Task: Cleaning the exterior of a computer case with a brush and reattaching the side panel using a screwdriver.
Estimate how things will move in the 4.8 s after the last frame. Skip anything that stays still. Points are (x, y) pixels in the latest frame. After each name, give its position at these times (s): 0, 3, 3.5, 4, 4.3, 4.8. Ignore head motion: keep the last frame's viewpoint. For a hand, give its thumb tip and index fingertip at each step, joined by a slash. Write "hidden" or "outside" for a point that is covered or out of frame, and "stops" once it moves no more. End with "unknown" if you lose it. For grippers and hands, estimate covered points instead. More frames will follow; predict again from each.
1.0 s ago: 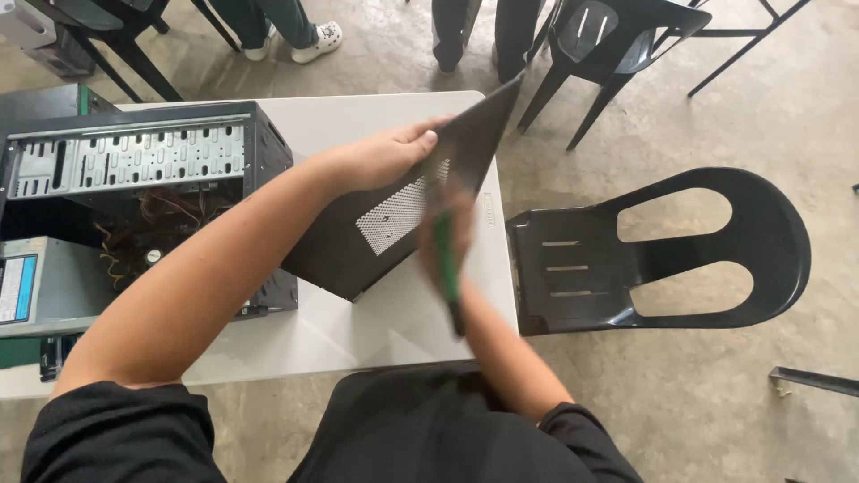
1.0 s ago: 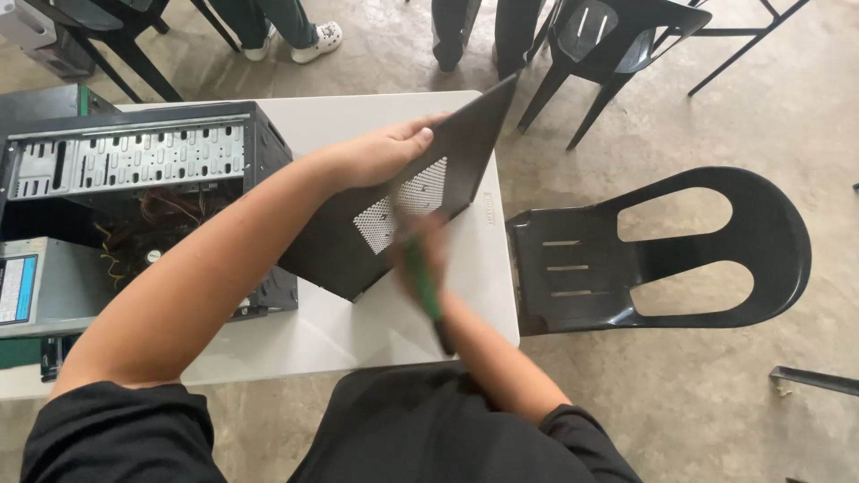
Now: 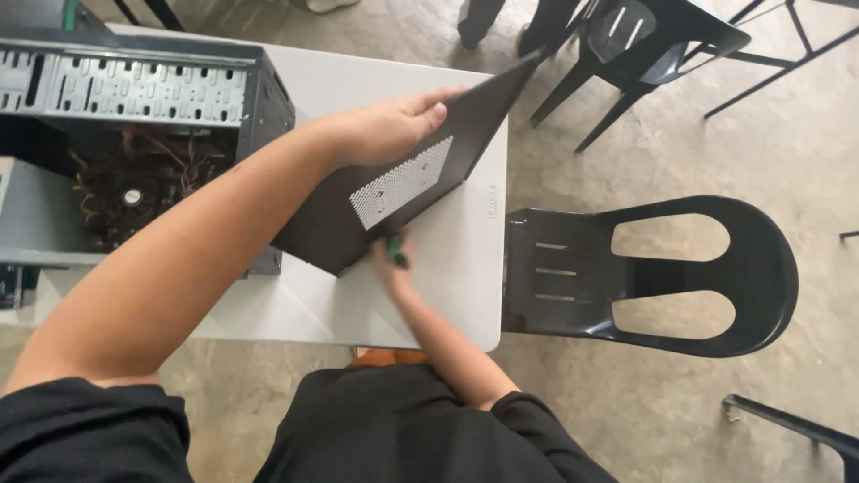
black vented side panel: (400, 181) hidden hidden outside outside outside
green-handled paintbrush: (396, 247) (235, 273) outside stops
right hand: (388, 238)/(392, 235) (265, 277)/(293, 245) outside/(23, 123) outside/(26, 168) (15, 158)/(54, 141) outside

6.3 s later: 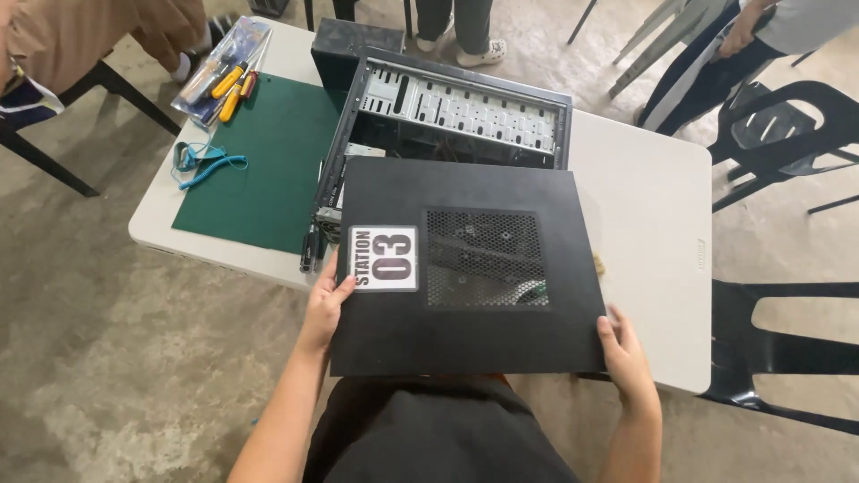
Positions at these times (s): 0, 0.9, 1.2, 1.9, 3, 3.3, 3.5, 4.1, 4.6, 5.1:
black vented side panel: (467, 266) (430, 254) (437, 231) (450, 183) (447, 191) (449, 183) (453, 174) (456, 167) (455, 157) (458, 156)
left hand: (353, 275)/(347, 243) (318, 254)/(309, 223) (325, 231)/(272, 213) (349, 175)/(308, 163) (331, 213)/(298, 197) (334, 201)/(303, 187) (341, 190)/(308, 171) (350, 226)/(337, 179) (357, 230)/(348, 190) (371, 159)/(356, 132)
right hand: (599, 320)/(613, 304) (544, 346)/(550, 326) (548, 318)/(558, 310) (548, 258)/(569, 248) (548, 290)/(562, 288) (552, 278)/(568, 277) (552, 265)/(568, 267) (520, 278)/(557, 233) (523, 268)/(544, 236) (525, 256)/(549, 229)

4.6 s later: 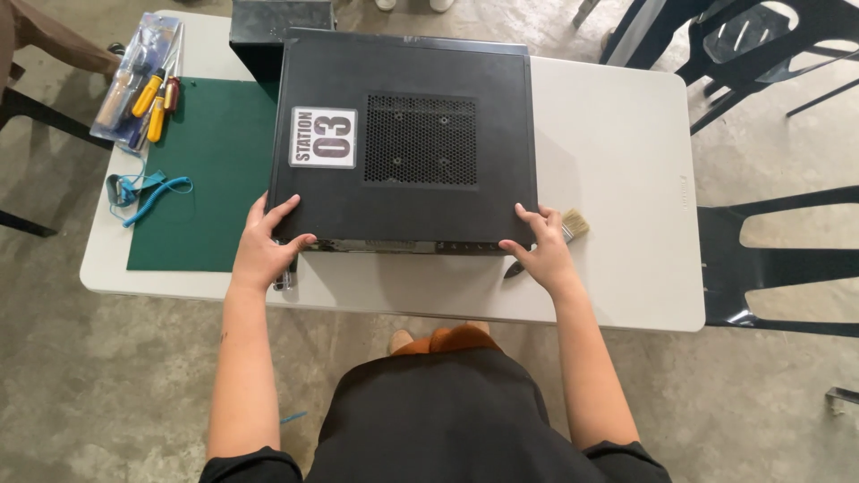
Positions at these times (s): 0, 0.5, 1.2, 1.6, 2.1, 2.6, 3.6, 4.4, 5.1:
long dark-handled screwdriver: (283, 276) (283, 276) (283, 276) (283, 276) (283, 276) (283, 276) (283, 276) (282, 217) (306, 278)
left hand: (317, 239)/(297, 197) (315, 159)/(292, 131) (324, 141)/(269, 102) (321, 122)/(280, 124) (317, 122)/(282, 124) (308, 125)/(289, 119) (240, 149)/(244, 153) (310, 165)/(315, 161) (304, 170)/(307, 166)
right hand: (499, 245)/(516, 207) (498, 234)/(519, 200) (486, 253)/(497, 202) (488, 243)/(500, 197) (471, 115)/(489, 85) (478, 76)/(519, 53) (492, 75)/(523, 58) (273, 302)/(286, 283) (306, 313)/(317, 293)

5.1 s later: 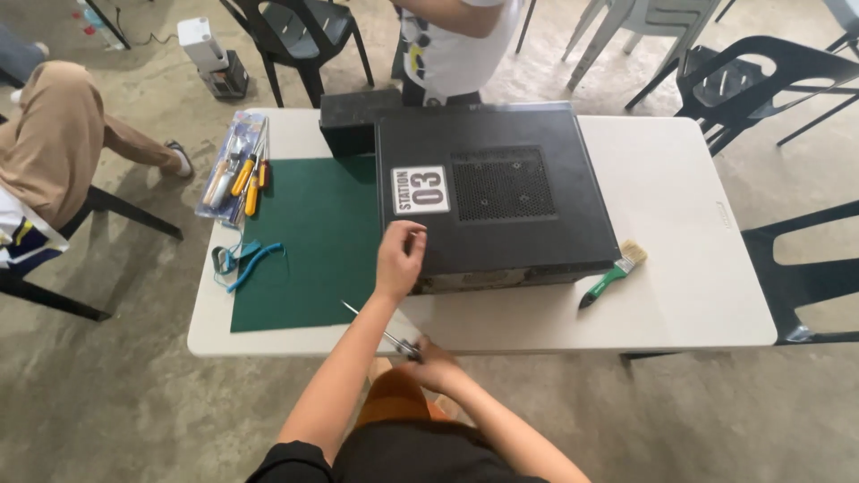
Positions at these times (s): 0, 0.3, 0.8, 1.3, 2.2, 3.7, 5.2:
long dark-handled screwdriver: (392, 338) (488, 403) (496, 411) (493, 398) (460, 361) (455, 377) (454, 373)
small metal screw: hidden (393, 316) (447, 336) (452, 309) (428, 284) stops
left hand: (418, 237)/(419, 233) (382, 323)/(384, 320) (440, 334)/(446, 332) (454, 317)/(444, 287) (427, 294)/(422, 269) (426, 289)/(422, 269) (417, 284)/(426, 266)
right hand: (407, 370)/(410, 351) (497, 439)/(495, 402) (506, 449)/(512, 411) (501, 441)/(505, 405) (466, 398)/(470, 366) (456, 417)/(468, 405) (474, 394)/(454, 406)

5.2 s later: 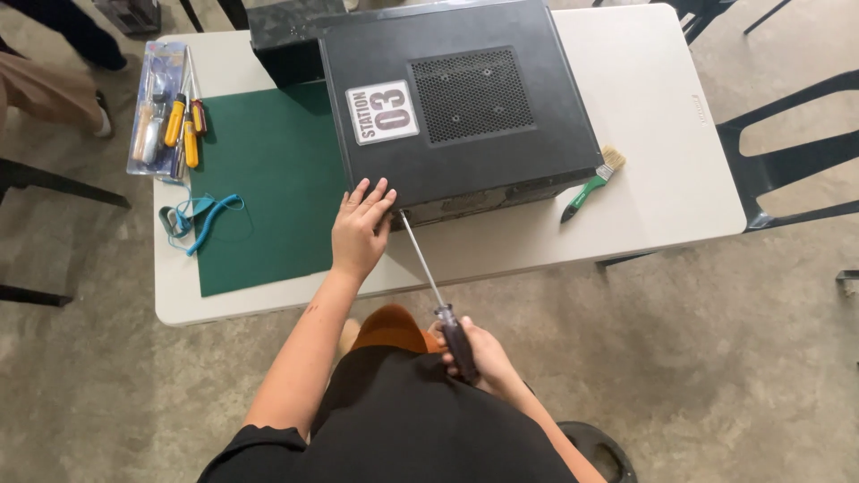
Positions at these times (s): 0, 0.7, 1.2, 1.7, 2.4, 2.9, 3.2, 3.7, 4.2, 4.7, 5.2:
long dark-handled screwdriver: (439, 298) (427, 303) (427, 303) (423, 299) (419, 298) (415, 295) (413, 297) (418, 291) (419, 293) (421, 296) (416, 300)
left hand: (389, 213)/(396, 193) (407, 246)/(421, 242) (411, 239)/(426, 236) (408, 233)/(423, 236) (410, 232)/(416, 232) (411, 230)/(420, 228) (409, 226)/(415, 228) (408, 229)/(413, 227) (394, 164)/(400, 134) (397, 171)/(405, 142) (397, 176)/(407, 148)
right hand: (461, 315)/(443, 329) (447, 320)/(419, 323) (456, 343)/(433, 355) (449, 350)/(425, 357) (432, 353)/(441, 343) (430, 348)/(422, 362) (407, 355)/(428, 355) (413, 345)/(440, 334) (416, 342)/(433, 328) (414, 339)/(438, 320) (408, 340)/(432, 327)

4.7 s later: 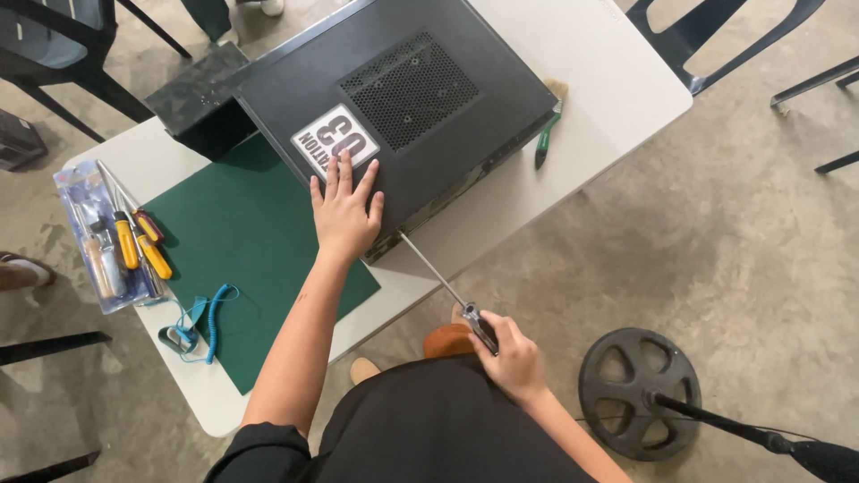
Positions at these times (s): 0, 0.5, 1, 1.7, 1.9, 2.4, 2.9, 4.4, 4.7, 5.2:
left hand: (382, 191)/(376, 160) (383, 195)/(379, 164) (384, 192)/(380, 162) (385, 192)/(380, 163) (384, 198)/(386, 171) (409, 239)/(407, 235) (386, 236)/(417, 231) (396, 229)/(404, 229) (391, 230)/(406, 228) (388, 230)/(406, 225)
right hand: (469, 338)/(482, 311) (462, 341)/(478, 319) (460, 341)/(477, 314) (472, 325)/(477, 315) (484, 306)/(467, 320) (478, 318)/(474, 315) (499, 326)/(481, 338) (489, 344)/(489, 326) (487, 332)/(482, 327) (483, 340)/(501, 326)

